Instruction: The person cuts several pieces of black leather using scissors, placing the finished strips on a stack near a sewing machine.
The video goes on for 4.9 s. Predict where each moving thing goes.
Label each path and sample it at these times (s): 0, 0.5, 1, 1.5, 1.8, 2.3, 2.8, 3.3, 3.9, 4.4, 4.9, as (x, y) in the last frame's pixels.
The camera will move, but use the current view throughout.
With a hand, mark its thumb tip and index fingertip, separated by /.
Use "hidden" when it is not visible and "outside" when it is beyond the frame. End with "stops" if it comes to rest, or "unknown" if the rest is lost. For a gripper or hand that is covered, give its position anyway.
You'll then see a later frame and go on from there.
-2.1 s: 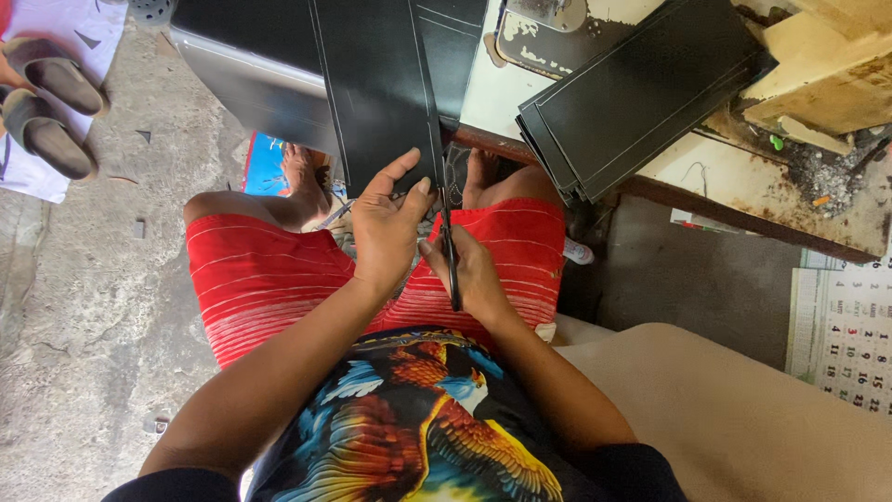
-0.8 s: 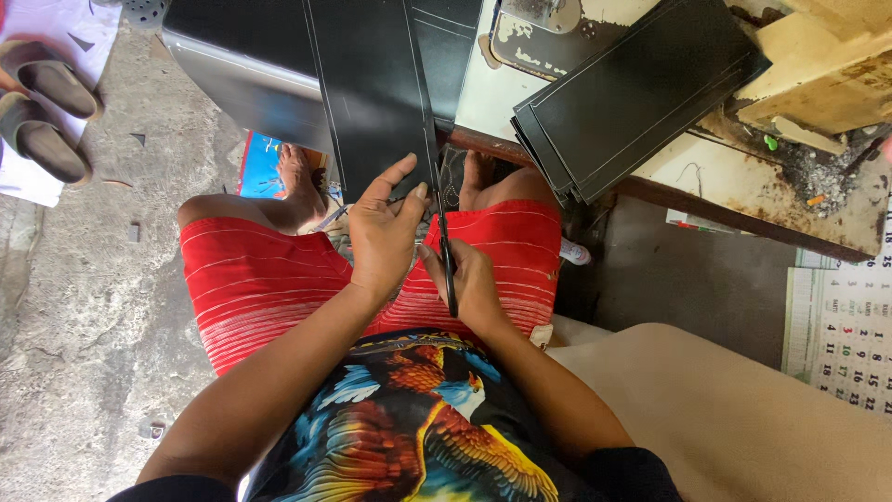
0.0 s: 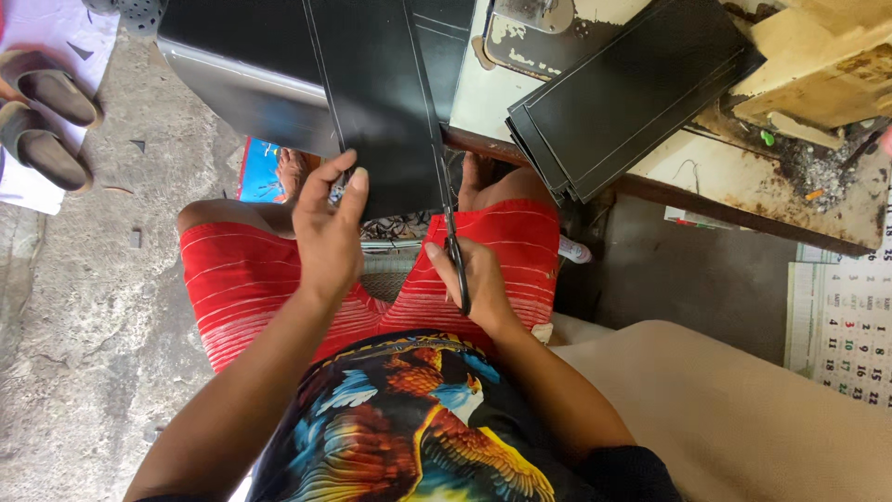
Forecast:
black leather strip: (374, 92) (383, 110) (387, 116) (388, 123) (392, 129) (392, 133) (396, 148) (400, 161) (401, 169) (407, 185) (405, 192)
left hand: (369, 184)/(351, 157) (410, 222)/(410, 178) (414, 232)/(416, 187) (410, 233)/(416, 191) (411, 241)/(415, 197) (408, 226)/(416, 192) (416, 245)/(413, 184) (414, 240)/(416, 184) (409, 230)/(412, 187) (415, 248)/(414, 186) (415, 244)/(416, 182)
right hand: (427, 250)/(442, 276) (431, 260)/(444, 274) (433, 257)/(446, 277) (433, 254)/(445, 271) (436, 254)/(442, 261) (436, 260)/(444, 272) (433, 250)/(442, 259) (435, 264)/(442, 263) (430, 264)/(439, 266) (431, 255)/(439, 254) (431, 251)/(437, 252)

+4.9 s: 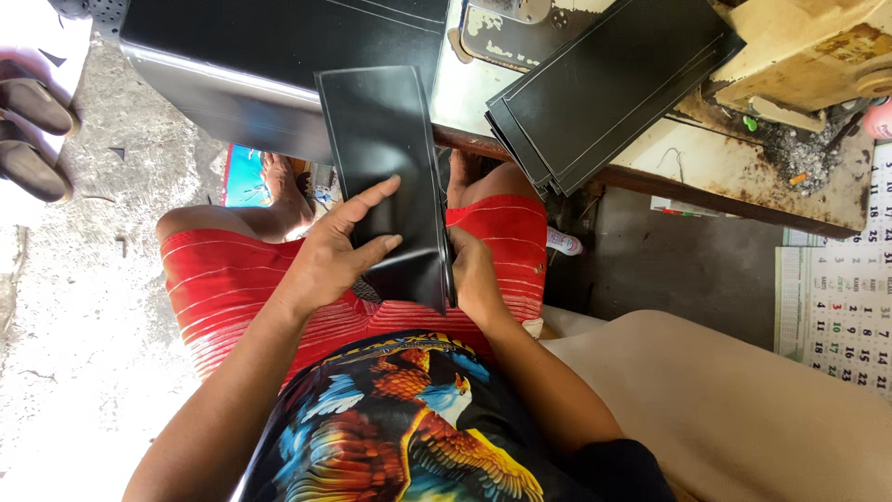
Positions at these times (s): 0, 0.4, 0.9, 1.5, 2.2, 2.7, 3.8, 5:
black-handled scissors: (447, 251) (451, 250) (450, 248) (450, 244) (452, 239) (454, 233) (843, 41) (461, 260)
black leather strip: (386, 190) (393, 197) (393, 200) (394, 205) (400, 218) (405, 227) (611, 93) (614, 84)
large black leather sheet with white lines: (258, 49) (258, 49) (258, 49) (258, 49) (258, 49) (258, 49) (258, 49) (300, 74)
left hand: (399, 243)/(397, 180) (401, 246)/(400, 182) (399, 237)/(392, 160) (397, 223)/(395, 169) (401, 237)/(398, 167) (402, 243)/(401, 174) (523, 154)/(554, 128) (320, 222)/(258, 197)
right hand: (417, 249)/(423, 250) (419, 249)/(423, 249) (417, 253)/(425, 247) (414, 250)/(425, 252) (414, 242)/(425, 241) (421, 234)/(432, 235) (787, 23)/(787, 33) (437, 293)/(451, 288)

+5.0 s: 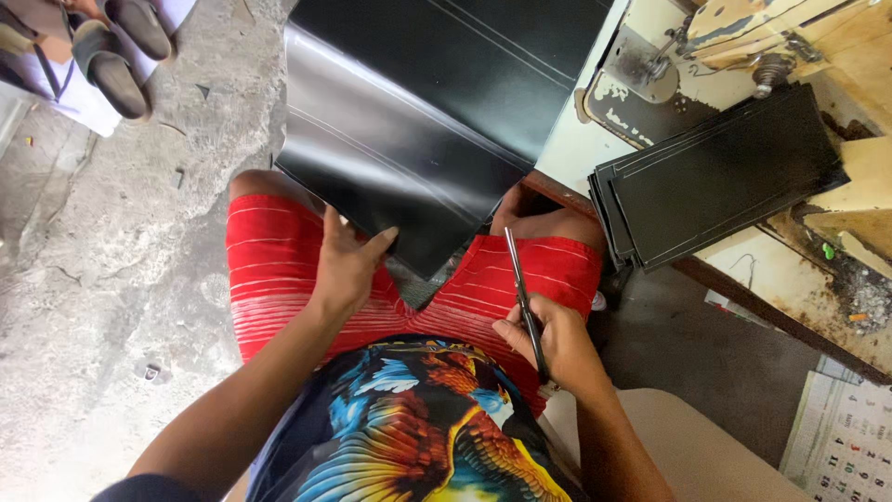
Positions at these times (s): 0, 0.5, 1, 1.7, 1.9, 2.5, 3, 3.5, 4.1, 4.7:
black-handled scissors: (524, 300) (518, 319) (469, 313) (457, 311) (456, 310) (454, 300) (444, 304) (430, 295) (423, 289) (406, 282)
large black leather sheet with white lines: (439, 91) (396, 143) (389, 163) (389, 164) (390, 164) (387, 163) (389, 159) (385, 147) (370, 138) (368, 117)
left hand: (400, 223)/(348, 182) (379, 289)/(367, 255) (351, 319)/(342, 285) (357, 325)/(356, 295) (358, 326)/(358, 296) (357, 326)/(361, 293) (358, 324)/(359, 286) (359, 330)/(359, 288) (352, 330)/(320, 265) (354, 326)/(318, 263)
right hand: (494, 324)/(506, 323) (494, 340)/(507, 333) (457, 338)/(476, 333) (444, 338)/(475, 333) (442, 342)/(477, 337) (447, 332)/(472, 328) (432, 334)/(466, 338) (415, 325)/(448, 324) (409, 320)/(440, 316) (388, 313)/(419, 314)

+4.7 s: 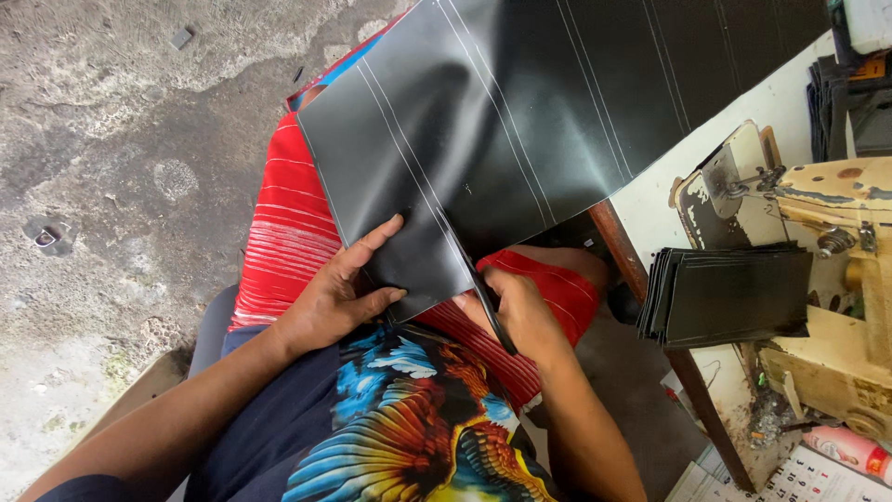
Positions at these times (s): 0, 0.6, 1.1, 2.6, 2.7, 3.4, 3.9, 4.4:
black-handled scissors: (475, 278) (467, 273) (462, 268) (441, 243) (439, 242) (428, 228) (419, 215) (403, 191)
large black leather sheet with white lines: (544, 119) (544, 106) (541, 100) (548, 79) (549, 78) (546, 70) (546, 64) (552, 58)
left hand: (404, 297)/(402, 223) (396, 277)/(387, 210) (391, 270)/(377, 201) (361, 228)/(346, 175) (357, 222)/(344, 172) (349, 215)/(331, 160) (348, 216)/(319, 149) (349, 219)/(319, 151)
right hand: (447, 299)/(473, 311) (448, 294)/(477, 308) (445, 287)/(476, 306) (423, 264)/(455, 280) (420, 263)/(451, 281) (408, 249)/(440, 265) (402, 233)/(427, 246) (392, 217)/(410, 221)

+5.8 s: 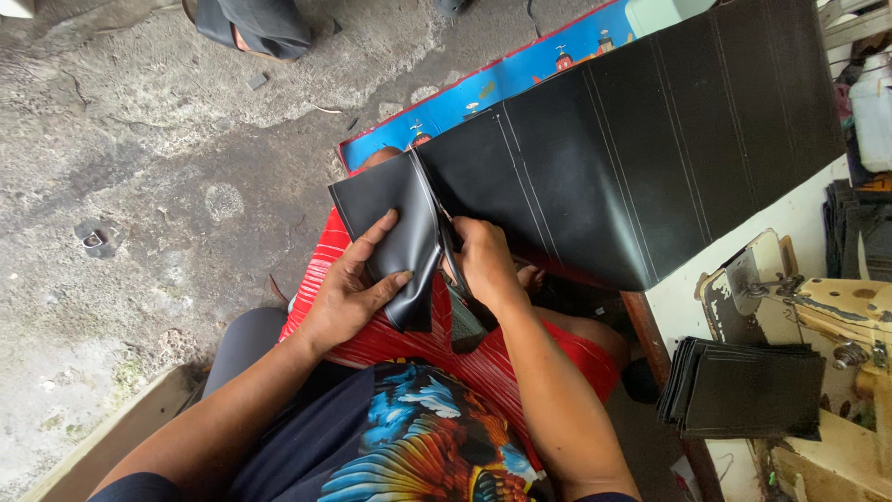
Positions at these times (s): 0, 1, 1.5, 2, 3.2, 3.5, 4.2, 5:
black-handled scissors: (445, 226) outside (660, 473) (554, 394) (549, 372) (549, 369) (550, 356) (541, 338)
black leather strip: (397, 234) (798, 422) (752, 400) stops
large black leather sheet with white lines: (627, 153) (719, 205) (719, 205) (636, 232) (631, 252) (633, 250) (637, 240) (635, 226)
left hand: (408, 277)/(393, 215) (742, 410)/(764, 401) (541, 311)/(532, 298) (499, 306)/(505, 274) (464, 337)/(475, 309) (466, 337)/(478, 315) stops
right hand: (439, 247)/(447, 251) outside (617, 439)/(619, 449) (533, 411)/(541, 409) (533, 387)/(549, 392) (532, 385)/(557, 400) (530, 370)/(554, 388) (522, 354)/(544, 370)

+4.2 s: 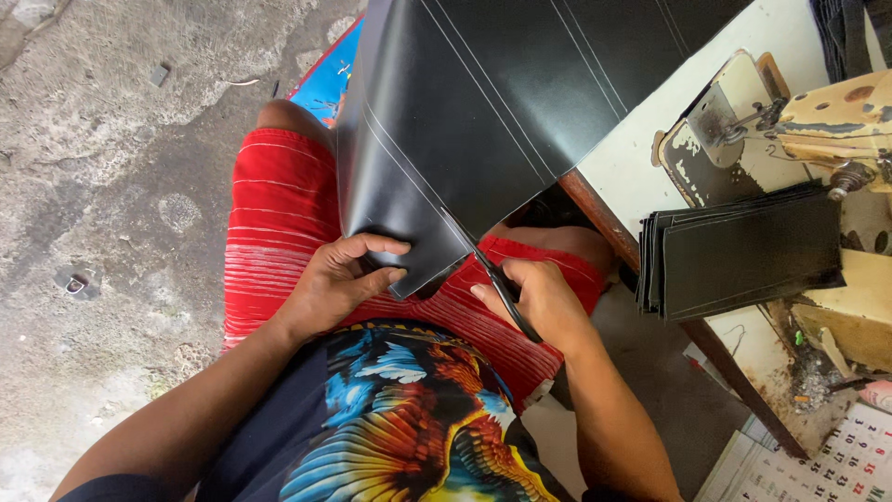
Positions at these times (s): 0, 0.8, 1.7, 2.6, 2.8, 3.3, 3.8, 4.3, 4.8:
black-handled scissors: (489, 271) (477, 254) (458, 235) (446, 213) (441, 211) (416, 209) (413, 212) (402, 203) (395, 200)
large black leather sheet with white lines: (509, 100) (505, 83) (499, 68) (468, 37) (472, 35) (439, 39) (435, 35) (429, 31) (424, 31)
left hand: (398, 276)/(404, 250) (398, 277)/(405, 245) (388, 277)/(386, 206) (382, 289)/(347, 180) (364, 246)/(352, 189) (357, 245)/(311, 170) (338, 221)/(312, 167) (337, 228)/(308, 169) (323, 211)/(303, 164)
right hand: (470, 292)/(503, 304) (459, 278)/(489, 287) (449, 268)/(469, 254) (442, 236)/(457, 230) (435, 231)/(449, 236) (400, 239)/(427, 241) (394, 237)/(423, 250) (374, 226)/(411, 234) (370, 222)/(409, 239)

